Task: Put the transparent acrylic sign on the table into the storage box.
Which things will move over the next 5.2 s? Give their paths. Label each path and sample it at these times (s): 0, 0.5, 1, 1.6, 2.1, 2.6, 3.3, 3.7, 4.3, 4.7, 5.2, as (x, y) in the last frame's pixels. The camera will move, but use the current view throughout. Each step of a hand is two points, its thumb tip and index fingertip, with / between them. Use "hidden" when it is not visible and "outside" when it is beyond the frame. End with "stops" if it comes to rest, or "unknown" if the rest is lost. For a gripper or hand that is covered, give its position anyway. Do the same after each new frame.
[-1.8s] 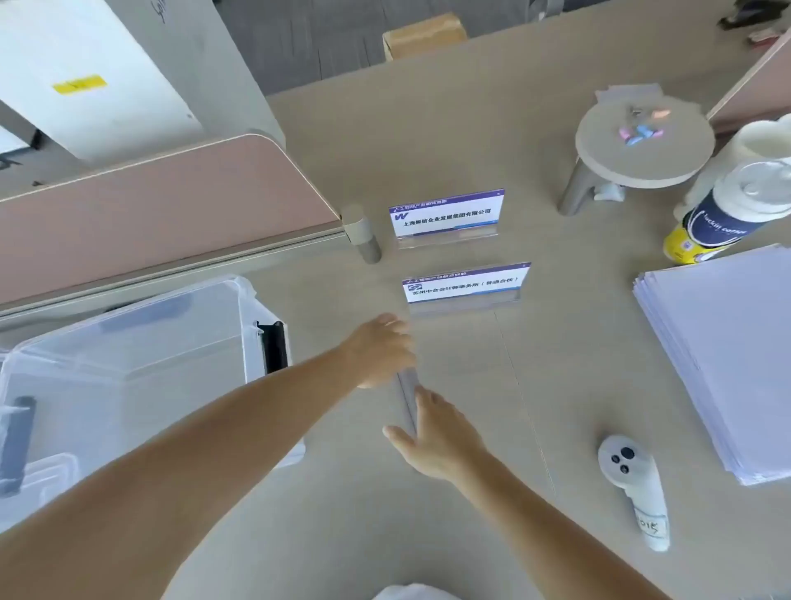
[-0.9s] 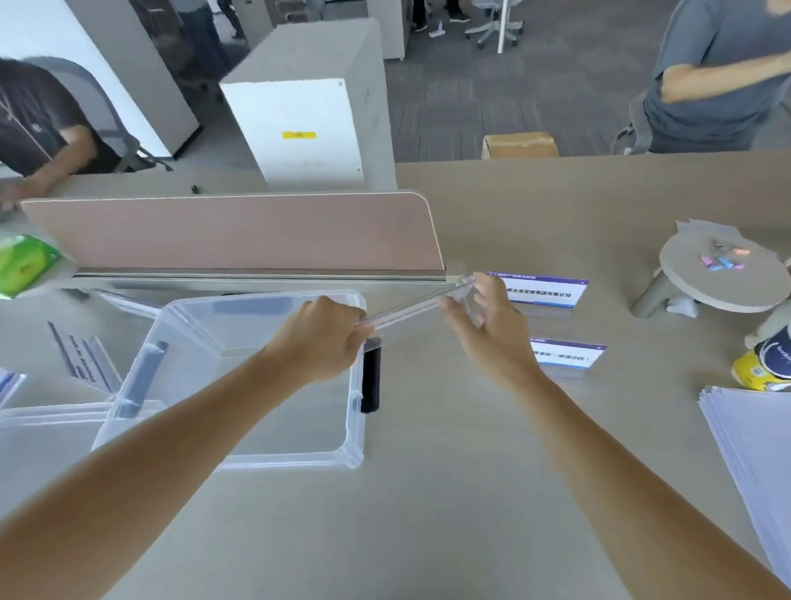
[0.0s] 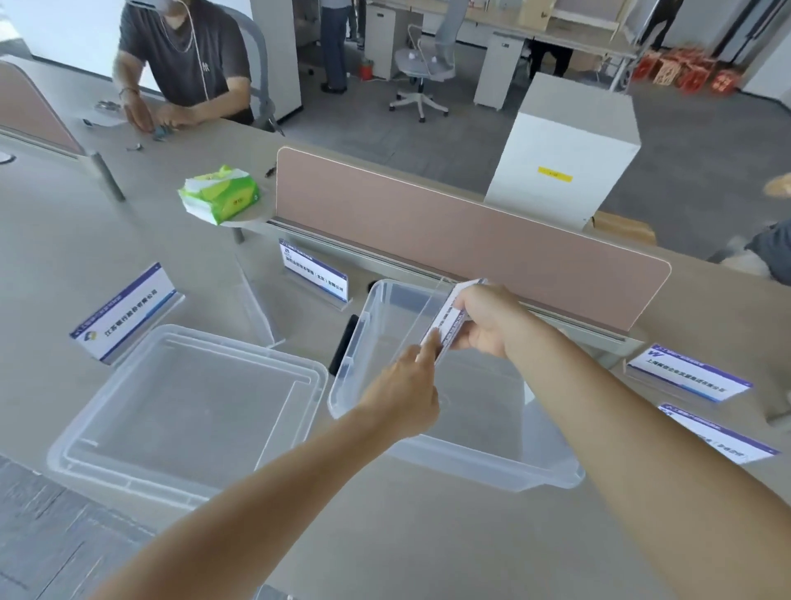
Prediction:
acrylic sign with white and purple card: (449, 322) (406, 375) (371, 379) (367, 376) (367, 372) stops
acrylic sign with white and purple card: (719, 437) (719, 437) (719, 437) (719, 437) (719, 437) (719, 437) (684, 435) (664, 439) (681, 392) (690, 329) (694, 341)
left hand: (437, 382)/(436, 325) (360, 329)/(355, 322) (355, 330)/(352, 350) (358, 327)/(357, 343) (416, 317)/(414, 319) (602, 374)/(591, 388) (707, 409)/(696, 384) (679, 416)/(669, 409) (692, 380)/(684, 374) (680, 350)/(673, 365) outside/(673, 329)
right hand: (463, 312)/(451, 299) (428, 336)/(415, 332) (384, 334)/(383, 342) (376, 322)/(377, 332) (455, 323)/(460, 338) (735, 405)/(747, 423) (775, 436)/(768, 419) (728, 437)/(745, 449) (742, 390)/(741, 376) (762, 313)/(737, 329) (757, 328)/(736, 296)

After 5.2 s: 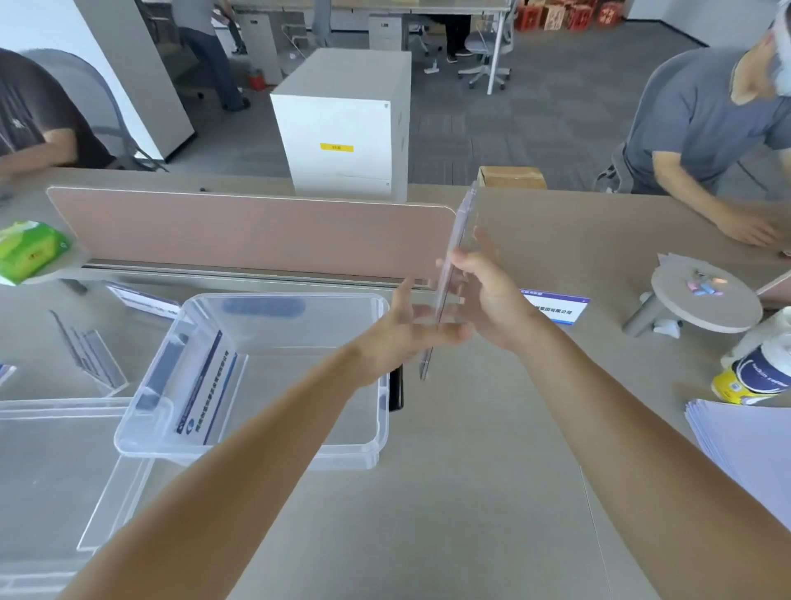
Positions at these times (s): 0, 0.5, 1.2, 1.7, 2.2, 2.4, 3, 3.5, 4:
acrylic sign with white and purple card: (447, 282) (364, 294) (253, 318) (259, 357) (261, 373) (257, 370) (242, 376) stops
left hand: (472, 338)/(416, 277) (408, 340)/(344, 299) (250, 390)/(241, 333) (243, 406)/(242, 357) (244, 409)/(249, 378) (240, 407)/(241, 379) (215, 410)/(223, 390) (216, 398)/(210, 397) (229, 360)/(249, 356)
right hand: (442, 259)/(461, 229) (370, 266)/(361, 262) (234, 291)/(239, 299) (256, 324)/(257, 342) (251, 336)/(262, 347) (249, 335)/(259, 347) (239, 340)/(254, 358) (249, 350)/(255, 362) (274, 335)/(261, 336)

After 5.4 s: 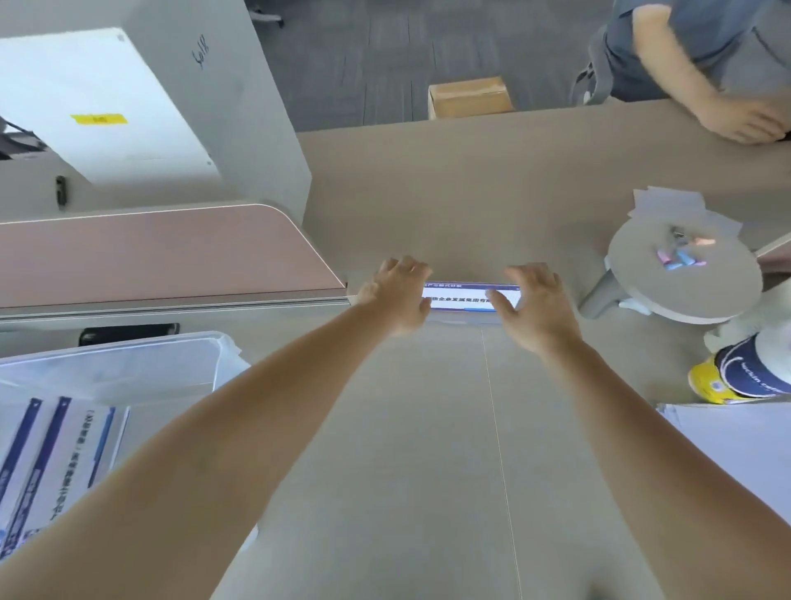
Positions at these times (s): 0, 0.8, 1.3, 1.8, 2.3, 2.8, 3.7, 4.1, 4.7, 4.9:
acrylic sign with W logo card: (467, 299) (460, 303) (413, 325) (184, 366) outside outside (130, 429) (128, 434) (110, 438) (103, 438)
left hand: (427, 295)/(426, 269) (414, 305)/(415, 287) (371, 360)/(349, 389) (147, 506)/(143, 530) outside outside (84, 510)/(104, 478) (90, 516)/(98, 460) (71, 511)/(83, 449) (64, 513)/(78, 450)
right hand: (494, 293)/(505, 276) (495, 281)/(498, 282) (419, 316)/(404, 283) outside/(157, 314) outside outside (102, 387)/(139, 425) (97, 383)/(155, 402) (90, 384)/(143, 408) (83, 384)/(138, 401)

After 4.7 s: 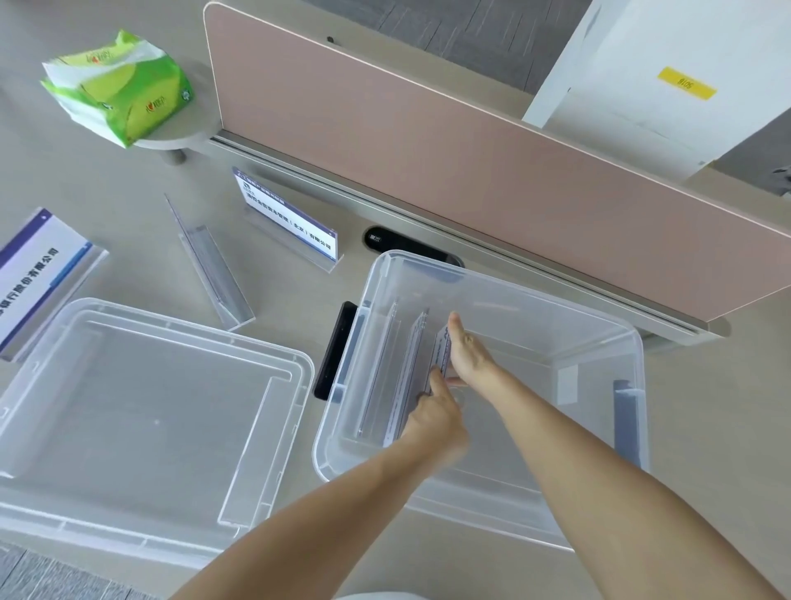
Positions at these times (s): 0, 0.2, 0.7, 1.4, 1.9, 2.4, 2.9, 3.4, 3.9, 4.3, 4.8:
acrylic sign with W logo card: (439, 361) (439, 360) (432, 396) stops
acrylic sign with white and purple card: (287, 219) (287, 219) (287, 219) (298, 227) (301, 229) (304, 202) (369, 224) (558, 286) (568, 347) (556, 383) (581, 356)
left hand: (444, 426)/(432, 365) (443, 426)/(431, 365) (434, 314)/(447, 297) (262, 188)/(278, 170) (272, 200)/(281, 200) (261, 184)/(268, 180) (308, 202)/(322, 183) (588, 262)/(518, 275) (670, 359)/(561, 332) (629, 390)/(522, 337) (558, 446)/(537, 424)
right hand: (451, 306)/(439, 338) (452, 306)/(445, 331) (463, 277)/(465, 310) (315, 221)/(330, 211) (320, 230)/(322, 224) (330, 199)/(335, 195) (393, 233)/(407, 249) (571, 312)/(543, 319) (666, 300)/(559, 356) (618, 285)/(618, 301) (628, 276)/(620, 301)

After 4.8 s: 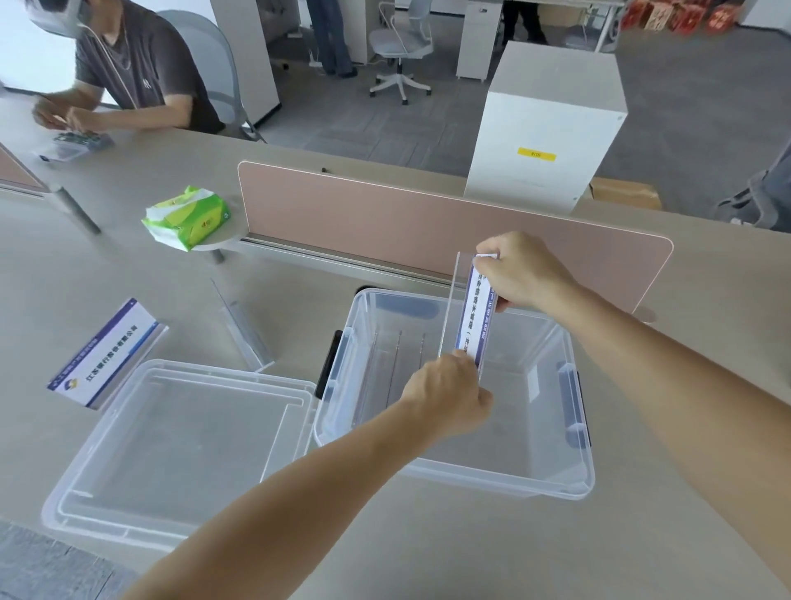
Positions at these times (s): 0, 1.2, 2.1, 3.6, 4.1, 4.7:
acrylic sign with white and purple card: (473, 315) (450, 382) (439, 381) (438, 392) stops
clear acrylic sign with printed card: (242, 329) (242, 329) (242, 329) (227, 317) (237, 287) (255, 286)
left hand: (473, 381)/(461, 372) (448, 429)/(443, 434) (427, 440)/(431, 448) (258, 319)/(235, 329) (225, 325)/(218, 337) (240, 288)/(210, 260)
right hand: (488, 260)/(485, 275) (454, 340)/(461, 359) (438, 336)/(442, 358) (268, 290)/(277, 298) (268, 277)/(243, 242) (295, 274)/(317, 269)

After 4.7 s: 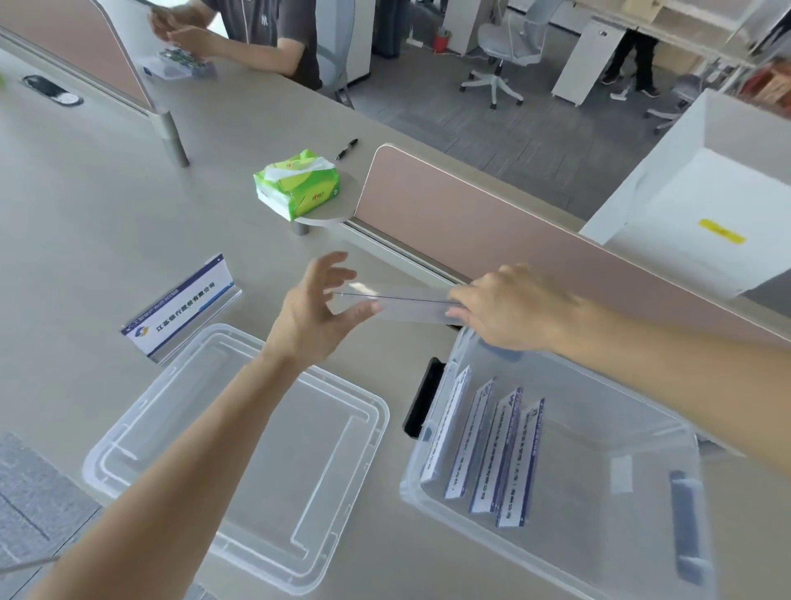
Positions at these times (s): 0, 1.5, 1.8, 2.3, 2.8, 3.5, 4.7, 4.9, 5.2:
clear acrylic sign with printed card: (398, 304) (704, 481) (686, 444) (654, 448) (597, 463) (554, 459) (552, 476) (548, 487) (548, 487)
left hand: (384, 304)/(349, 257) (761, 430)/(669, 352) (698, 535)/(672, 494) (655, 527)/(635, 475) (605, 533)/(584, 492) (565, 514)/(545, 487) (562, 492)/(559, 499) (563, 452)/(561, 471) (495, 408)/(481, 442)
right hand: (447, 304)/(464, 301) (724, 451)/(743, 494) (693, 443)/(710, 476) (687, 421)/(649, 409) (613, 450)/(609, 470) (569, 428)/(553, 437) (573, 419)/(562, 435) (604, 417)/(604, 448) (563, 405)/(570, 432)

